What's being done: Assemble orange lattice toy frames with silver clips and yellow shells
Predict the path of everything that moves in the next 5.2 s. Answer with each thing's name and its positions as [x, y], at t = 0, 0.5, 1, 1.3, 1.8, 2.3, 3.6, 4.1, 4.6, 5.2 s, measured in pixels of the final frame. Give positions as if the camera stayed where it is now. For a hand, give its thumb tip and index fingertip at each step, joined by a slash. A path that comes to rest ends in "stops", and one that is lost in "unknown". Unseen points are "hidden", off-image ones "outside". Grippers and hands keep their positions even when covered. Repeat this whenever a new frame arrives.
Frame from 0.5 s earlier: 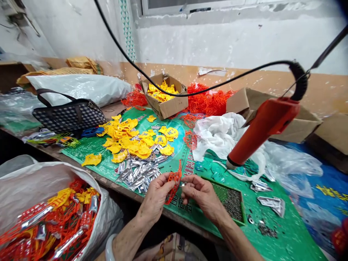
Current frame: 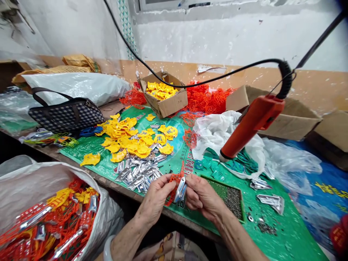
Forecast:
orange lattice toy frame: [174, 188] [174, 191] [152, 190] [157, 191] [158, 188] [163, 184] [189, 186] [193, 197] [195, 198] [192, 195]
silver clip: [181, 190] [178, 188] [178, 181] stops
silver clip: hidden hidden hidden hidden [174, 153] [174, 182] hidden hidden hidden [198, 213]
left hand: [179, 180]/[182, 178] [177, 182]/[180, 182] [153, 181]/[154, 178] [158, 182]/[159, 179] [159, 180]/[161, 178] [168, 176]/[172, 174] [181, 208]/[194, 199] [189, 224]/[203, 212] [192, 224]/[201, 215] [190, 217]/[197, 215]
right hand: [187, 175]/[191, 188] [184, 177]/[187, 185] [175, 167]/[176, 168] [170, 153]/[173, 150] [174, 150]/[176, 149] [175, 183]/[179, 174] [194, 205]/[193, 201] [205, 217]/[206, 221] [207, 217]/[207, 223] [203, 218]/[198, 207]

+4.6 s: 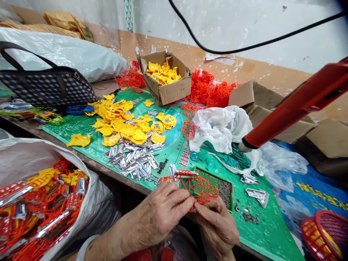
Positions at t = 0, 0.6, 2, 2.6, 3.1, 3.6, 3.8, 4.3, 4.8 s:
orange lattice toy frame: [190, 188] [187, 185] [190, 183] [188, 182] [188, 181] [187, 183] [187, 183] [183, 198] [183, 200]
silver clip: hidden [192, 203] hidden hidden hidden hidden hidden [183, 214] [188, 210]
left hand: [186, 213]/[195, 205] [184, 206]/[191, 205] [174, 192]/[182, 195] [176, 190]/[184, 196] [172, 192]/[182, 194] [174, 193]/[181, 196] [174, 194]/[183, 192] [177, 214]/[184, 223] [187, 216]/[186, 229]
right hand: [201, 207]/[199, 213] [195, 208]/[193, 198] [198, 201]/[193, 194] [197, 200]/[192, 194] [194, 200]/[191, 193] [193, 202]/[190, 196] [194, 203]/[190, 196] [191, 214]/[186, 214] [191, 208]/[189, 217]

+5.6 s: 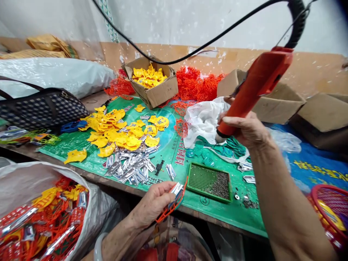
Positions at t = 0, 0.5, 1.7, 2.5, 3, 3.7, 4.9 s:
orange lattice toy frame: [174, 203] [177, 185] [177, 191] stops
silver clip: [177, 189] [178, 185] [178, 182] [178, 180] [179, 180] [179, 181] hidden
red electric screwdriver: [253, 93] [233, 112] [220, 132] [241, 123] [233, 130] [232, 134] [220, 136]
left hand: [181, 195]/[185, 195] [182, 185]/[187, 184] [182, 183]/[187, 182] [182, 182]/[188, 181] [185, 180]/[190, 178] [184, 183]/[190, 179] [174, 181]/[177, 180]
right hand: [222, 120]/[226, 104] [201, 136]/[209, 122] [196, 145]/[199, 144] [205, 142]/[210, 136] [196, 155]/[206, 133] [188, 159]/[205, 131] [196, 148]/[199, 147]

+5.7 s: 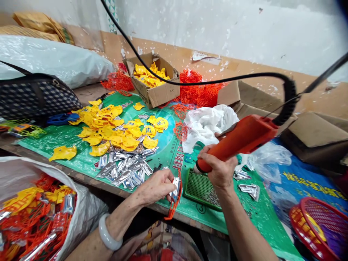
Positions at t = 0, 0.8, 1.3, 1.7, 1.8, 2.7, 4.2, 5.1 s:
orange lattice toy frame: [175, 197] [173, 199] [174, 201] [174, 203] [175, 203] [165, 196] [157, 184] [164, 181]
red electric screwdriver: [235, 143] [240, 154] [239, 154] [241, 162] [247, 171] [252, 136] [268, 109] [268, 109]
yellow plastic shell: hidden hidden hidden hidden hidden hidden [165, 173] [187, 184]
left hand: [175, 188]/[175, 186] [180, 189]/[177, 186] [180, 189]/[178, 187] [183, 188]/[182, 189] [184, 187]/[182, 188] [169, 180]/[172, 177] [161, 191]/[172, 173] [167, 203]/[186, 177]
right hand: [202, 153]/[206, 152] [191, 174]/[207, 140] [184, 178]/[190, 169] [179, 185]/[183, 169] [179, 188]/[183, 172] [213, 156]/[253, 143] [171, 181]/[163, 154] [182, 206]/[195, 163]

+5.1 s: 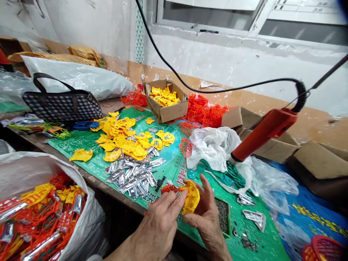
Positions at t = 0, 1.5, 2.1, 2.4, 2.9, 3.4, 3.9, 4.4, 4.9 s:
orange lattice toy frame: [170, 191] [172, 237] [173, 237] [171, 231] [170, 237] [171, 239] [173, 246] [173, 241] [175, 239]
red electric screwdriver: [263, 135] [263, 135] [263, 135] [263, 135] [263, 135] [263, 135] [269, 132] [244, 150] [231, 159]
yellow plastic shell: [190, 197] [181, 199] [180, 200] [182, 201] [182, 206] [180, 206] [182, 210] [180, 207] [182, 205]
left hand: [170, 214]/[190, 189] [177, 202]/[185, 203] [178, 201]/[184, 205] [178, 203]/[181, 214] [187, 223]/[188, 223] [184, 213]/[186, 213] [184, 216]/[186, 218] [183, 211]/[185, 215] [184, 212]/[185, 215]
right hand: [185, 218]/[199, 178] [182, 191]/[180, 194] [183, 189]/[183, 199] [184, 197]/[184, 199] [187, 206]/[187, 201] [205, 201]/[211, 186] [240, 145]/[252, 134] [212, 164]/[218, 159] [205, 165]/[210, 167]

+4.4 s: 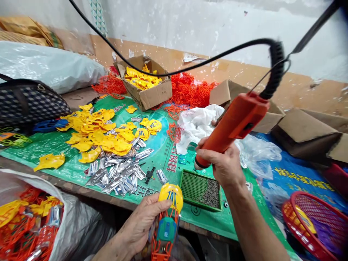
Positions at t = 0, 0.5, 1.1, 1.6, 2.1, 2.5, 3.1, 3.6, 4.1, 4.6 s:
red electric screwdriver: [231, 130] [217, 141] [215, 143] [216, 143] [215, 145] [237, 141] [244, 163] hidden hidden [242, 169]
right hand: [198, 149]/[204, 142] [193, 150]/[198, 151] [191, 151]/[196, 150] [191, 152]/[196, 152] [191, 153]/[195, 154] [200, 153]/[205, 152] [190, 174]/[208, 143] [186, 178]/[192, 166] stops

